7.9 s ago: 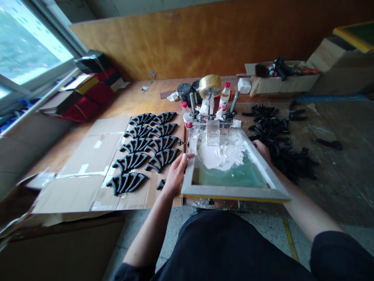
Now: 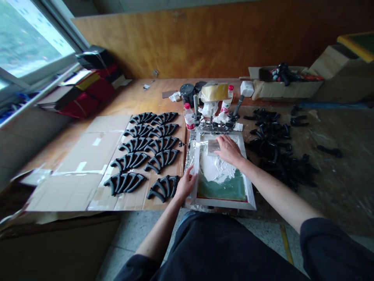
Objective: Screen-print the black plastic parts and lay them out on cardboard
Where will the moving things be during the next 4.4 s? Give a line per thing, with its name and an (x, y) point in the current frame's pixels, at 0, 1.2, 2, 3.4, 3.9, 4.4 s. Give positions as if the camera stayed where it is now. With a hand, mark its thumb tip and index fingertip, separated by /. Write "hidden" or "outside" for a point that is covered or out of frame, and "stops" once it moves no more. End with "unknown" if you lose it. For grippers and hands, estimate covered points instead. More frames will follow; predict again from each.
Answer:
aluminium screen-printing frame: (222, 169) (230, 166) (240, 122) stops
large taped cardboard sheet: (112, 162) (112, 162) (112, 162) (101, 163) (107, 161) (30, 173)
black plastic handle: hidden hidden (181, 193) (149, 189) stops
left hand: (196, 174)/(193, 166) (187, 158)/(194, 158) (172, 187)/(180, 192) (73, 211)/(79, 211) (45, 200)/(36, 211) (9, 226)/outside
right hand: (215, 151)/(215, 143) (239, 130)/(238, 123) (180, 198)/(180, 195) (169, 207)/(177, 206) unknown

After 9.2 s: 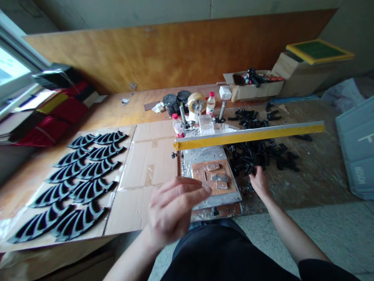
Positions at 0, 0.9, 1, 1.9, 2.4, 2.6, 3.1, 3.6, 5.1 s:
aluminium screen-printing frame: (248, 137) (247, 129) (248, 143) (220, 173) (221, 173) (226, 175) (250, 137) (250, 137) (220, 172)
clear ink-stained squeegee: (206, 125) (206, 125) (206, 125) (218, 183) (217, 178) (209, 150) (205, 124) (205, 124) (211, 171)
black plastic handle: (252, 169) (213, 169) (214, 172) hidden hidden hidden (212, 172) (164, 184) (167, 194)
left hand: (193, 201)/(209, 199) (180, 140)/(188, 153) (182, 145)/(192, 152) (197, 182)/(192, 176) (196, 182)/(191, 175) (194, 178)/(190, 171) (194, 156)/(199, 157) (170, 186)/(169, 193) (195, 182)/(191, 175)
right hand: (248, 171)/(250, 167) (208, 188)/(201, 178) (213, 189)/(209, 185) (223, 180)/(218, 184) (216, 178)/(211, 178) (211, 148)/(206, 137) (218, 173)/(221, 172) (245, 168)/(238, 168) (214, 171)/(213, 173)

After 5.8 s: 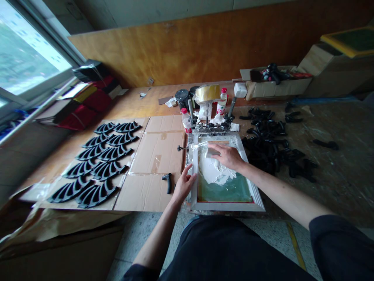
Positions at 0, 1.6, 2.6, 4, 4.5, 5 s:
aluminium screen-printing frame: (223, 171) (244, 127) (222, 170) (248, 128) stops
clear ink-stained squeegee: (212, 151) (214, 117) (212, 168) hidden hidden hidden
black plastic handle: hidden (223, 166) hidden (206, 174) (187, 180) (156, 189)
black plastic handle: hidden hidden hidden hidden (248, 170) (224, 166)
left hand: (196, 174)/(192, 165) (176, 142)/(181, 147) (196, 176)/(194, 170) (209, 172)/(215, 178) unknown
right hand: (212, 157)/(208, 148) (222, 166)/(229, 165) (218, 169)/(215, 170) (213, 176)/(214, 176) (252, 167)/(245, 166) (231, 163)/(235, 162)

